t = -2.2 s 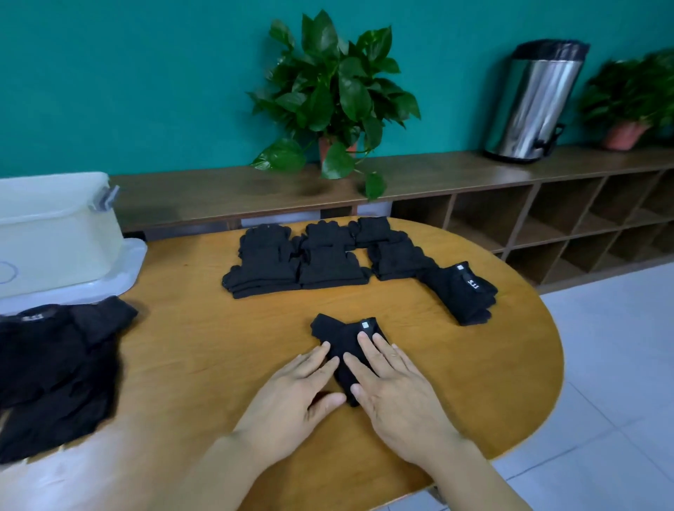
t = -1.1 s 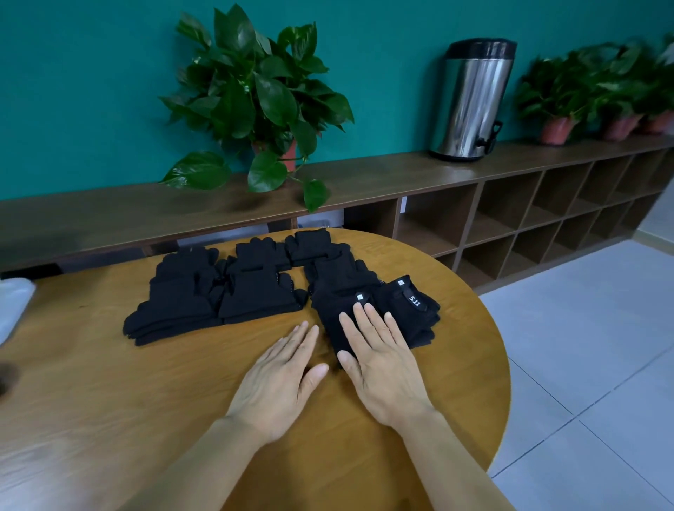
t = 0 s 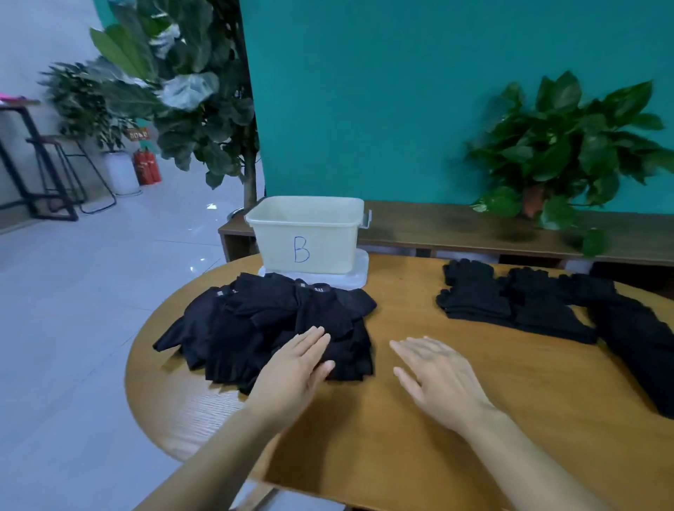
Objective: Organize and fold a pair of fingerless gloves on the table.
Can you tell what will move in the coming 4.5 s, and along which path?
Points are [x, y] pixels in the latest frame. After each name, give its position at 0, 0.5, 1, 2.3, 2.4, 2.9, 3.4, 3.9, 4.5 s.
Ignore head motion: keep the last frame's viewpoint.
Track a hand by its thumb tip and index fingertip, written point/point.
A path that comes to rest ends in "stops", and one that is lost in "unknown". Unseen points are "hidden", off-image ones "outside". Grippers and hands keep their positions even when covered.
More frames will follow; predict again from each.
black fingerless glove: [321, 314] [321, 314] [322, 319] [433, 345] [437, 343] [454, 329] [459, 296] [462, 345] [459, 394]
left hand: [332, 360]/[329, 326] [308, 286]/[303, 268] [305, 296]/[298, 274] [418, 305]/[426, 311] [424, 304]/[432, 308] [443, 296]/[442, 296] [444, 270]/[445, 267] [446, 351]/[449, 349] [445, 366]/[450, 343]
right hand: [397, 378]/[396, 351] [323, 292]/[328, 282] [314, 302]/[318, 284] [448, 305]/[459, 313] [454, 304]/[462, 312] [476, 301]/[481, 306] [479, 273]/[481, 277] [483, 361]/[486, 353] [472, 373]/[466, 345]

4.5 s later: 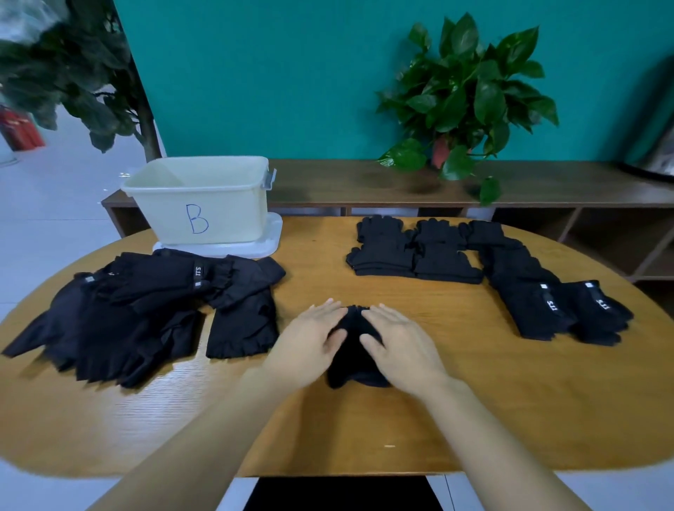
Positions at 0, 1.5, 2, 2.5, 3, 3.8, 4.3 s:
black fingerless glove: [242, 327] [242, 327] [245, 341] [236, 336] [281, 305] [312, 258] [369, 290]
left hand: [341, 326]/[348, 302] [221, 317]/[222, 309] [224, 334]/[224, 321] [221, 303]/[209, 277] [267, 271]/[273, 261] [311, 257]/[320, 232] [343, 257]/[358, 253]
right hand: [365, 329]/[363, 301] [262, 286]/[273, 298] [266, 311]/[268, 320] [246, 308]/[258, 313] [307, 263]/[311, 273] [323, 254]/[309, 238] [383, 250]/[388, 220]

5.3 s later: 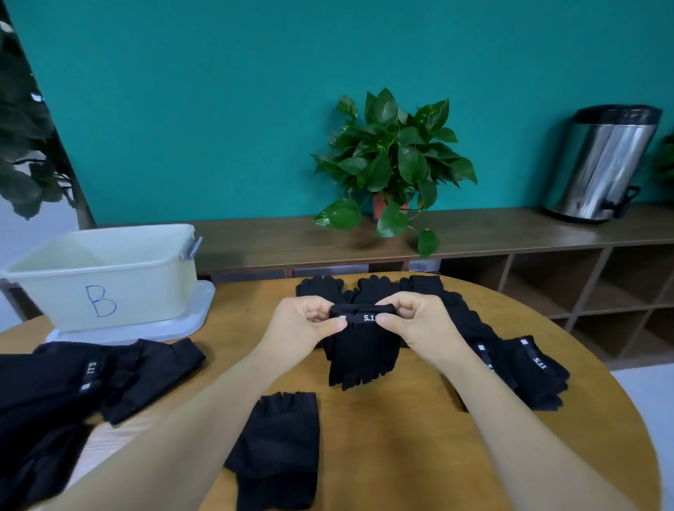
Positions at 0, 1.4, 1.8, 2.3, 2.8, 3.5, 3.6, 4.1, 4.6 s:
black fingerless glove: [362, 343] [365, 431] [361, 431] [372, 420] stops
black fingerless glove: [156, 374] [156, 374] [156, 374] [156, 374] [156, 374] [156, 374] [156, 375] [152, 382] [130, 384]
left hand: [342, 325]/[344, 319] [364, 452]/[348, 396] [351, 434]/[343, 391] [265, 437]/[259, 383] [99, 474]/[120, 407] [165, 342]/[164, 353] [172, 342]/[176, 347] [175, 347]/[170, 339] [146, 340]/[137, 337]
right hand: [380, 318]/[372, 311] [366, 440]/[377, 395] [362, 436]/[376, 395] [329, 421]/[341, 377] [195, 427]/[211, 378] [183, 351]/[205, 359] [183, 355]/[206, 354] [190, 361]/[199, 360] [190, 346]/[188, 342]

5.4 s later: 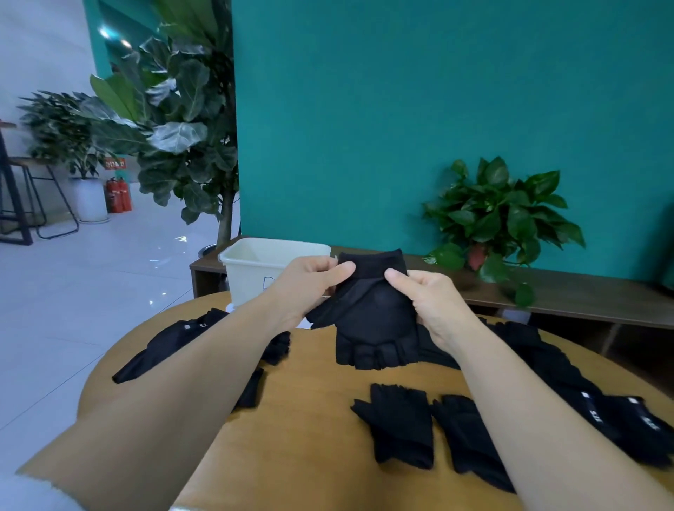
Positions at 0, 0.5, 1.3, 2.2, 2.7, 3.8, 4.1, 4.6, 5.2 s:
black fingerless glove: [372, 311] [395, 346] [462, 360] [486, 371] [485, 427] [482, 438] [478, 436] [481, 442] [500, 452]
left hand: [352, 266]/[355, 277] [379, 291]/[379, 302] [440, 331]/[442, 335] [464, 359]/[470, 354] [458, 444]/[472, 436] [491, 431]/[483, 397] [484, 446]/[468, 403] [480, 458]/[469, 411] outside/[502, 440]
right hand: [385, 272]/[375, 284] [412, 300]/[410, 314] [468, 334]/[465, 341] [500, 367]/[491, 361] [505, 462]/[489, 437] [489, 419]/[487, 390] [493, 433]/[486, 401] [484, 442]/[488, 407] [506, 477]/[506, 432]

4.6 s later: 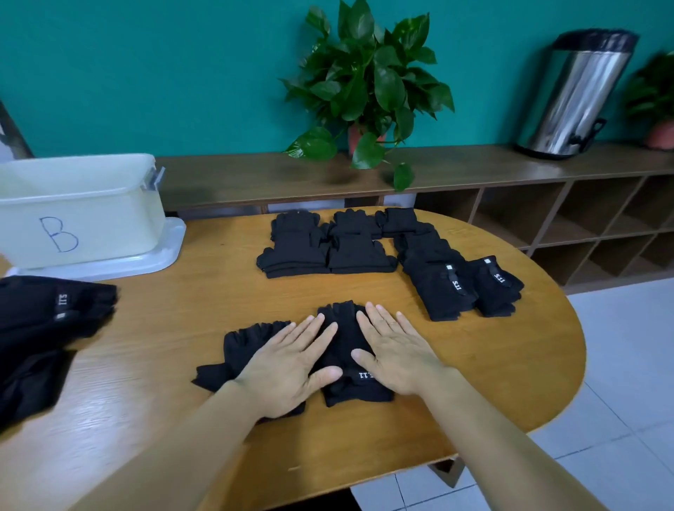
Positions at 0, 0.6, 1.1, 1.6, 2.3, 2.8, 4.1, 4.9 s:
black fingerless glove: [356, 388] [356, 388] [356, 388] [370, 371] [366, 340] [376, 336] [356, 335] [382, 296]
black fingerless glove: [350, 348] [363, 356] [363, 356] [367, 352] [367, 329] [375, 327] [355, 326] [383, 290]
left hand: [339, 373]/[336, 320] [365, 417]/[366, 343] [338, 405]/[357, 354] [348, 391]/[360, 357] [348, 331]/[344, 330] [368, 338]/[361, 301] [376, 364]/[344, 315] [387, 323]/[372, 281]
right hand: [354, 346]/[358, 307] [367, 383]/[370, 332] [369, 414]/[369, 354] [394, 390]/[383, 357] [395, 327]/[402, 320] [400, 331]/[401, 313] [379, 358]/[369, 337] [394, 316]/[393, 304]

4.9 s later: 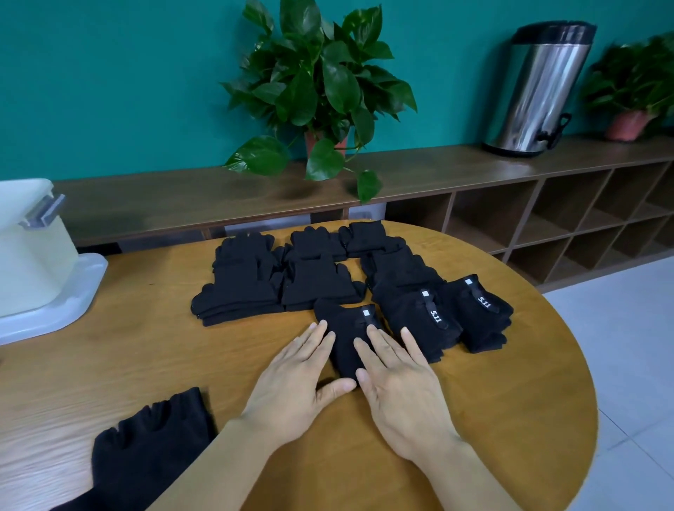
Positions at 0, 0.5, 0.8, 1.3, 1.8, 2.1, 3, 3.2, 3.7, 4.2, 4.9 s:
black fingerless glove: [150, 453] [150, 453] [150, 453] [150, 453] [178, 448] [189, 431] stops
left hand: [352, 383]/[333, 320] [353, 381]/[342, 322] [323, 398]/[307, 326] outside/[31, 432] outside/[111, 451] outside/[14, 431] outside outside outside outside outside
right hand: [362, 365]/[362, 345] [362, 360]/[367, 334] [357, 376]/[363, 337] [118, 481]/[160, 390] [128, 481]/[162, 412] [44, 467]/[80, 395] outside outside outside outside outside

